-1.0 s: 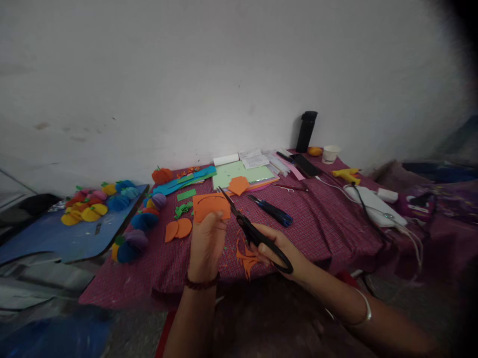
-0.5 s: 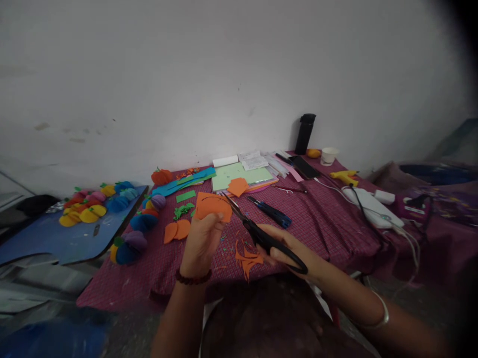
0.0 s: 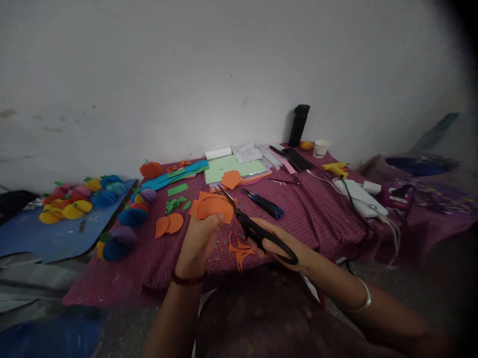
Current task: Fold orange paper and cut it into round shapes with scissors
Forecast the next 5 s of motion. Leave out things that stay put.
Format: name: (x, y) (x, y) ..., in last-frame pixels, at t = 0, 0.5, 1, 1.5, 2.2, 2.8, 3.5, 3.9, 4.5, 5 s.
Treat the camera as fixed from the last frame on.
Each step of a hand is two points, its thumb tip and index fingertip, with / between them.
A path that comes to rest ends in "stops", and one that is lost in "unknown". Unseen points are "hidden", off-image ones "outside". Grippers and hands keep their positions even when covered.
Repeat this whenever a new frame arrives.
black-handled scissors: (251, 227) (251, 227) (250, 226) (250, 226) (249, 227) (254, 228) (262, 229) (263, 231) (265, 231) (267, 232)
rounded orange paper template: (216, 209) (217, 209) (217, 208) (216, 209) (214, 208) (215, 208) (218, 209) (218, 210) (229, 217) (230, 219)
folded orange paper with rounded edge: (213, 200) (214, 200) (214, 201) (213, 201) (211, 201) (212, 200) (216, 202) (217, 202) (228, 213) (230, 214)
left hand: (226, 215)/(219, 211) (226, 214)/(221, 211) (226, 214)/(221, 212) (226, 214)/(219, 214) (224, 212)/(217, 210) (225, 214)/(218, 211) (225, 217)/(218, 216) (225, 219)/(217, 220) (236, 229)/(232, 227) (235, 231)/(236, 227)
right hand: (263, 245)/(244, 234) (265, 246)/(244, 230) (265, 247)/(245, 235) (261, 248)/(242, 228) (263, 245)/(247, 239) (267, 245)/(247, 232) (273, 245)/(252, 229) (274, 248)/(254, 231) stops

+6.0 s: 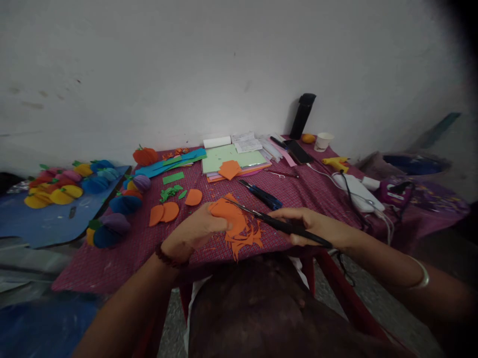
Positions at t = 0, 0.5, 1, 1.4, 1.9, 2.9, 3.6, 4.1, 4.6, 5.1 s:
black-handled scissors: (276, 224) (272, 226) (271, 225) (275, 226) (278, 226) (277, 228) (280, 228) (282, 228) (281, 228) (290, 207)
rounded orange paper template: (230, 215) (235, 221) (237, 224) (237, 229) (236, 232) (237, 234) (236, 239) (236, 244) (237, 245) (207, 228)
folded orange paper with rounded edge: (230, 211) (235, 218) (237, 221) (238, 226) (237, 229) (238, 232) (237, 238) (237, 243) (237, 243) (207, 228)
left hand: (234, 228)/(237, 220) (239, 233)/(245, 228) (239, 236)/(242, 233) (237, 240)/(246, 237) (232, 242)/(242, 240) (235, 244)/(241, 244) (232, 250)/(244, 247) (231, 254)/(239, 253) (229, 255)/(241, 255) (208, 240)/(206, 238)
right hand: (286, 245)/(262, 222) (284, 242)/(258, 227) (282, 243)/(256, 224) (284, 244)/(258, 225) (287, 245)/(261, 227) (285, 249)/(260, 230) (291, 248)/(263, 231) stops

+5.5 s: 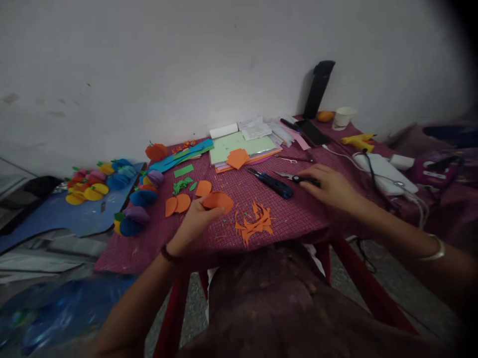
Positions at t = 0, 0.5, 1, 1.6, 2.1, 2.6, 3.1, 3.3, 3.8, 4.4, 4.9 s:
rounded orange paper template: (218, 202) (232, 186) (231, 192) (232, 196) (227, 182) (240, 191) (243, 168) (241, 185) (239, 194) stops
folded orange paper with rounded edge: (218, 202) (231, 188) (229, 194) (226, 201) (218, 182) (236, 188) (204, 185) (203, 190) stops
left hand: (227, 209)/(224, 207) (238, 198)/(236, 195) (227, 196)/(229, 193) (227, 201)/(228, 195) (222, 187)/(220, 181) (239, 192)/(235, 200) (203, 186)/(199, 183) (199, 165)/(197, 165) (232, 167)/(238, 162) (228, 147)/(233, 148) (234, 150)/(233, 146)
right hand: (300, 183)/(295, 178) (234, 184)/(239, 185) (233, 189)/(235, 189) (232, 191)/(230, 192) (227, 179)/(226, 182) (234, 186)/(230, 178) (240, 168)/(245, 170) (240, 186)/(245, 186) (239, 195)/(246, 192) stops

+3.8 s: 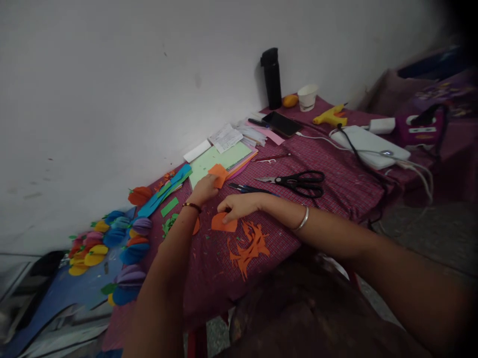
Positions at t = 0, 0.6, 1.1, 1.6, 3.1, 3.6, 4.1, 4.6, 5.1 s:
rounded orange paper template: (223, 223) (223, 220) (222, 220) (223, 221) (221, 204) (229, 210) (228, 208) (225, 205) (224, 206)
folded orange paper rectangle: (219, 175) (215, 171) (218, 172) (218, 171) (209, 203) (215, 208) stops
left hand: (215, 188)/(220, 180) (204, 170)/(210, 168) (211, 170)/(210, 166) (223, 177)/(218, 172) (210, 210)/(210, 212) (220, 217)/(213, 221) (220, 216)/(217, 216) (217, 211)/(217, 214) (214, 211)/(212, 214)
right hand: (224, 224)/(230, 218) (224, 220)/(229, 217) (223, 220)/(227, 218) (223, 222)/(227, 219) (223, 205)/(229, 202) (231, 210)/(235, 208) (232, 209)/(234, 208) (230, 205)/(232, 206) (230, 205)/(232, 206)

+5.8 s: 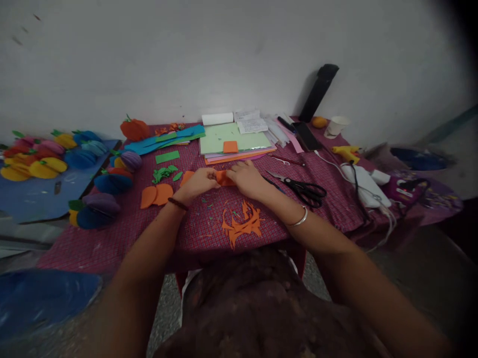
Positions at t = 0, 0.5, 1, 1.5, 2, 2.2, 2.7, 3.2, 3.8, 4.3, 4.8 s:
rounded orange paper template: (223, 179) (225, 178) (228, 177) (228, 177) (227, 175) (227, 177) (229, 175) (226, 177) (227, 175) (232, 167) (232, 163)
folded orange paper rectangle: (222, 177) (224, 177) (227, 176) (227, 176) (226, 174) (227, 176) (229, 173) (226, 175) (227, 173) (231, 165) (231, 161)
left hand: (219, 186)/(217, 183) (220, 181)/(217, 184) (223, 181)/(218, 184) (221, 183)/(218, 184) (222, 181)/(218, 183) (223, 180)/(217, 183) (227, 176)/(224, 178) (225, 179)/(225, 179) (223, 165)/(224, 172) (223, 168)/(217, 177) (224, 169)/(216, 171)
right hand: (231, 177)/(230, 178) (233, 177)/(235, 175) (235, 176)/(236, 177) (234, 179)/(234, 176) (233, 177)/(234, 175) (236, 178)/(239, 179) (234, 180)/(236, 178) (232, 180)/(234, 179) (233, 180)/(234, 180) (236, 173)/(237, 171) (235, 170)/(236, 168)

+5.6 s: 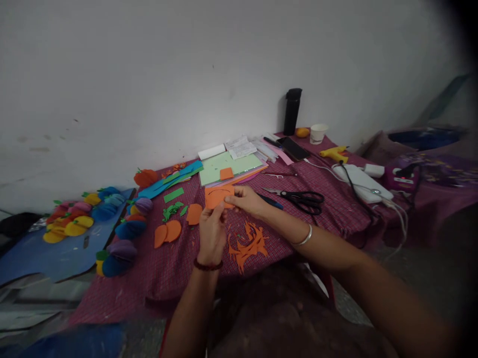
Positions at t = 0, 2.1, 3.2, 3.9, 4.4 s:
black-handled scissors: (296, 198) (296, 193) (256, 261) stops
rounded orange paper template: (220, 198) (191, 236) (211, 246) (213, 247) (214, 248)
folded orange paper rectangle: (219, 195) (194, 233) (214, 243) (217, 243) (217, 244)
left hand: (225, 203)/(221, 208) (194, 236)/(190, 228) (213, 246)/(208, 237) (216, 247)/(211, 238) (217, 246)/(212, 239)
right hand: (224, 199)/(228, 202) (301, 195)/(303, 187) (271, 280)/(241, 253) stops

